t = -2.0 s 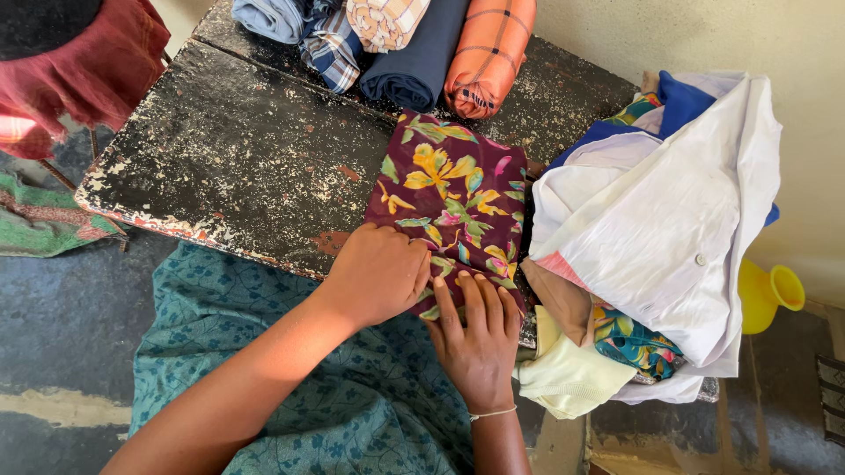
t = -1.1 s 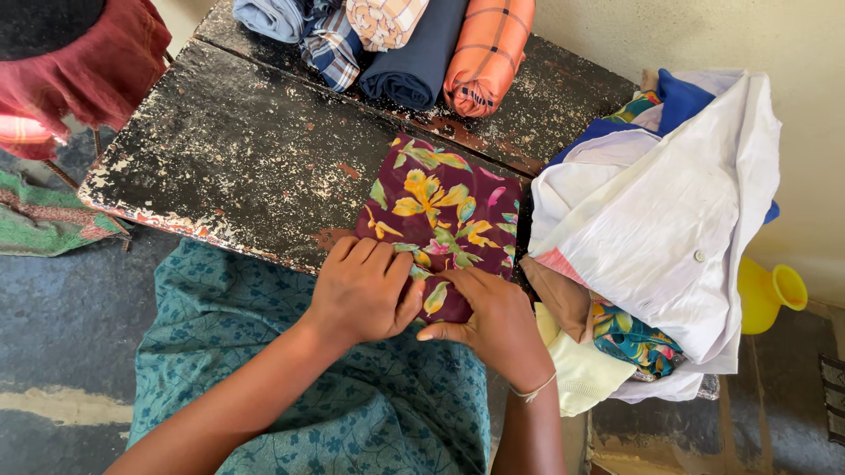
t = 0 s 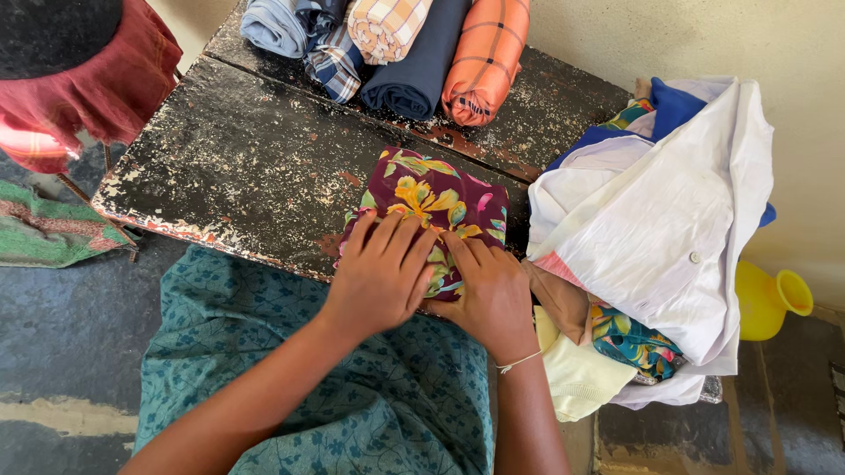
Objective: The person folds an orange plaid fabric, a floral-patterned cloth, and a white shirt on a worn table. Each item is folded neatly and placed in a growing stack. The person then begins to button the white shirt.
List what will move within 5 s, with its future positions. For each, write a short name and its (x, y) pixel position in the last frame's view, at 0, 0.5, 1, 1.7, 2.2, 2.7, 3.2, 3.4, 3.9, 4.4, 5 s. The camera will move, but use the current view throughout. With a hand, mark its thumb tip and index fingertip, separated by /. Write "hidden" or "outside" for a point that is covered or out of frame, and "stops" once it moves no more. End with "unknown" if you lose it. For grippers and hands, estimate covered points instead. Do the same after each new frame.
maroon floral cloth: (433, 224) (438, 223) (447, 218) (424, 198) (389, 196) (346, 146) (433, 106) (438, 111) (433, 100) (423, 87) (425, 97)
left hand: (437, 270)/(431, 228) (408, 305)/(444, 221) (407, 267)/(433, 223) (372, 203)/(347, 179) (394, 200)/(380, 172) (361, 148)/(335, 128) (447, 116)/(427, 72) (452, 121)/(449, 73) (441, 117)/(439, 73) (430, 97)/(427, 59) (402, 56)/(414, 39)
right hand: (421, 299)/(448, 232) (428, 297)/(456, 223) (431, 283)/(463, 222) (430, 214)/(446, 189) (426, 202)/(409, 191) (388, 147)/(377, 120) (465, 132)/(427, 114) (460, 147)/(436, 116) (463, 140)/(431, 114) (461, 137)/(427, 117) (465, 144)/(432, 130)

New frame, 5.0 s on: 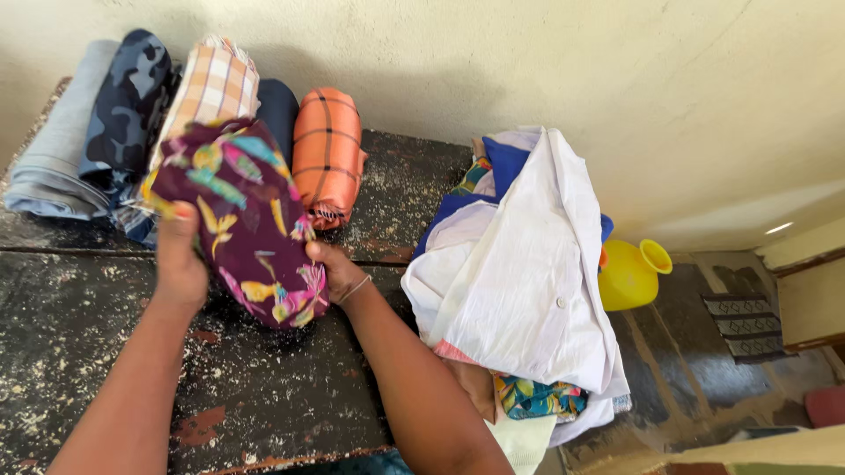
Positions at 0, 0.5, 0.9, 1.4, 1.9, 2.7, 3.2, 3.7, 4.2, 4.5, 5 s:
maroon floral cloth: (242, 220) (228, 246) (314, 188) (297, 112) (279, 123) stops
left hand: (178, 207)/(199, 172) (100, 186)/(124, 179) (177, 190)/(154, 168) (201, 208)/(169, 161) (208, 205)/(175, 161) (203, 207)/(166, 159) (200, 207)/(169, 162) (199, 207)/(173, 167) (196, 204)/(174, 173) (198, 204)/(177, 174) (208, 204)/(213, 196)
right hand: (309, 248)/(274, 236) (296, 269)/(259, 248) (350, 214)/(315, 189) (288, 110)/(295, 116) (271, 127)/(293, 105) (293, 108)/(325, 144) (294, 113)/(317, 117) (293, 110)/(318, 97) (320, 110)/(337, 98) (321, 108)/(323, 97) (307, 120)/(326, 110)

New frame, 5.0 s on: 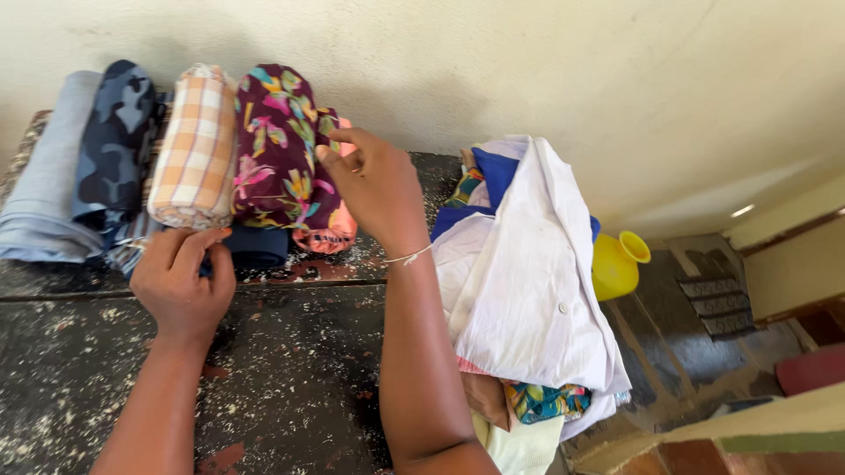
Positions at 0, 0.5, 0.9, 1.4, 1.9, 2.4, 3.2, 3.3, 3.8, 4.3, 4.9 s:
left hand: (217, 237)/(223, 229) (245, 245)/(253, 241) (247, 243)/(257, 240) (244, 242)/(255, 238) (244, 240)/(254, 238) (244, 240)/(254, 238) (243, 239)/(254, 238) (244, 239)/(254, 238) (246, 240)/(256, 237) (244, 243)/(256, 239) (241, 244)/(253, 245)
right hand: (323, 150)/(338, 137) (319, 155)/(334, 137) (317, 159)/(330, 137) (315, 162)/(328, 140) (313, 162)/(327, 140) (311, 164)/(324, 142) (310, 163)/(326, 140) (310, 164)/(326, 141) (310, 166)/(326, 143) (310, 175)/(324, 147) (448, 282)/(487, 245)

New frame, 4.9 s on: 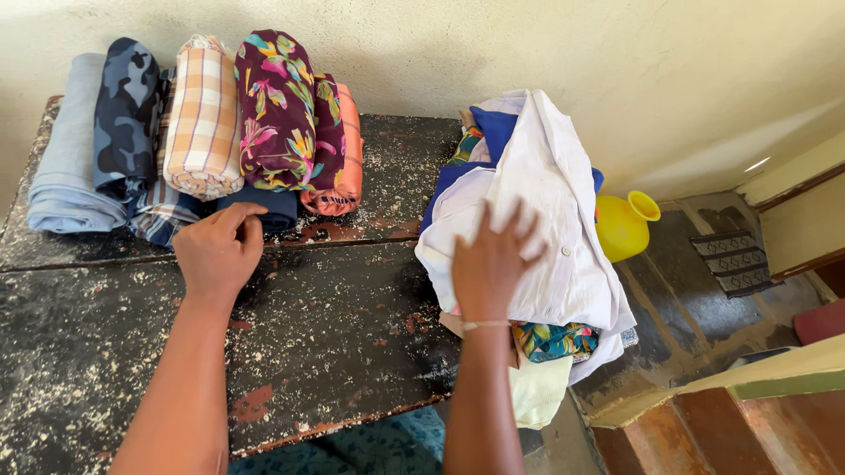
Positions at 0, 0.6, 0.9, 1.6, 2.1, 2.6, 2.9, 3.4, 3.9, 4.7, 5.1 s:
white shirt with pink patch: (535, 224) (536, 237) (530, 253) (399, 367) (329, 396) (302, 404) (296, 431) outside (423, 457) outside (267, 416)
left hand: (248, 211)/(259, 212) (234, 228)/(245, 226) (330, 290)/(329, 261) (306, 446)/(286, 404) (126, 458)/(139, 399) (91, 472)/(57, 434) outside/(81, 437) outside outside outside (209, 400)/(178, 339)
right hand: (450, 238)/(486, 199) (534, 267)/(539, 236) (513, 306)/(522, 262) outside/(315, 466) (441, 405)/(443, 355) (410, 410)/(411, 363) (398, 436)/(409, 374) outside (466, 454)/(482, 435) outside (468, 415)/(473, 395)

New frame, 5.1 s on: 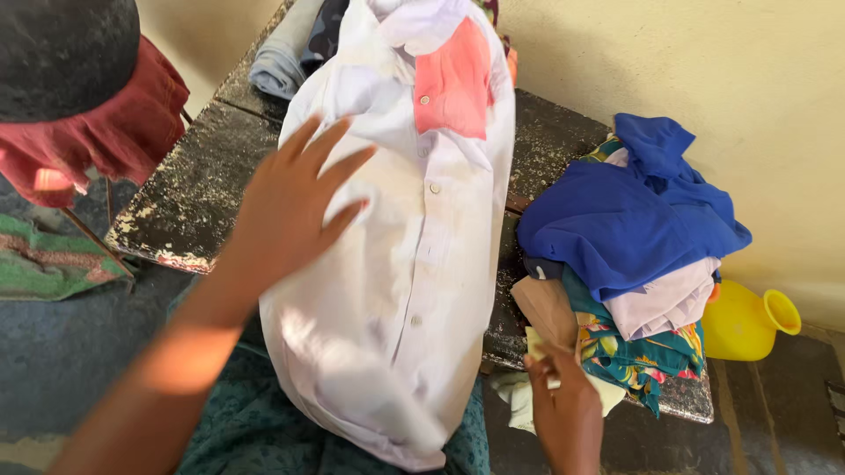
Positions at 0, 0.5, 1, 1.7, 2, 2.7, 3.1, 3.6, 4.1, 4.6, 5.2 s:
white shirt with pink patch: (396, 237) (393, 242) (377, 253) (391, 197) (385, 199) (379, 210) stops
left hand: (366, 205)/(372, 147) (310, 370)/(294, 333) (227, 317)/(213, 241) (403, 105)/(399, 95) (411, 103)/(407, 96) (411, 118)/(412, 115) (408, 115)/(408, 113) (411, 118)/(411, 116) (412, 119)/(410, 118) stops
right hand: (527, 358)/(537, 349) (437, 382)/(443, 371) (529, 332)/(551, 317) (442, 130)/(443, 120) (431, 122)/(434, 110) (423, 121)/(428, 116) stops

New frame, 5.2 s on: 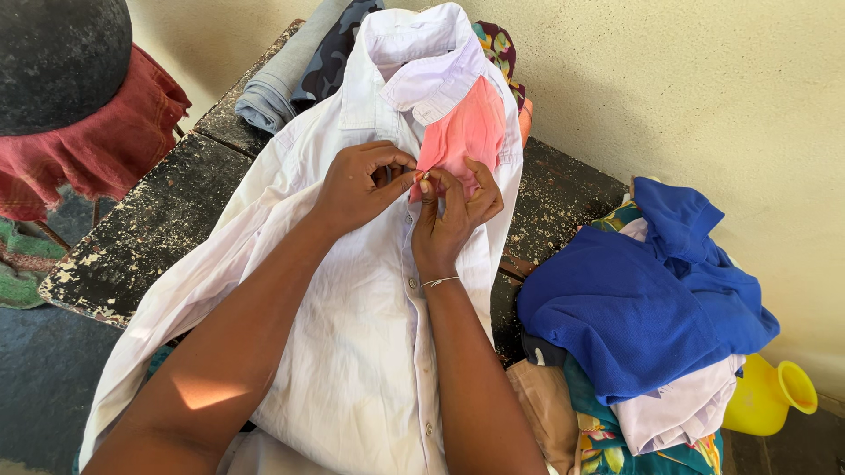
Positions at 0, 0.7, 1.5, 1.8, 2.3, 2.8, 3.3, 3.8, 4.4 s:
white shirt with pink patch: (367, 270) (369, 273) (382, 267) (378, 266) (330, 328) (323, 377) (331, 383) (325, 411) (314, 376)
left hand: (415, 180)/(411, 172) (401, 152)/(397, 150) (335, 120)/(312, 97) (276, 103)/(266, 84) (250, 104)/(237, 87) (328, 244)/(330, 216) (287, 245)/(239, 200) (287, 322)/(237, 278) (351, 194)/(348, 188)
right hand: (423, 179)/(431, 175) (449, 177)/(450, 168) (498, 192)/(513, 188) (551, 198)/(553, 199) (334, 268)/(328, 253) (443, 224)/(436, 222) (537, 243)/(557, 220) (396, 293)/(406, 285) (322, 286)/(346, 245)

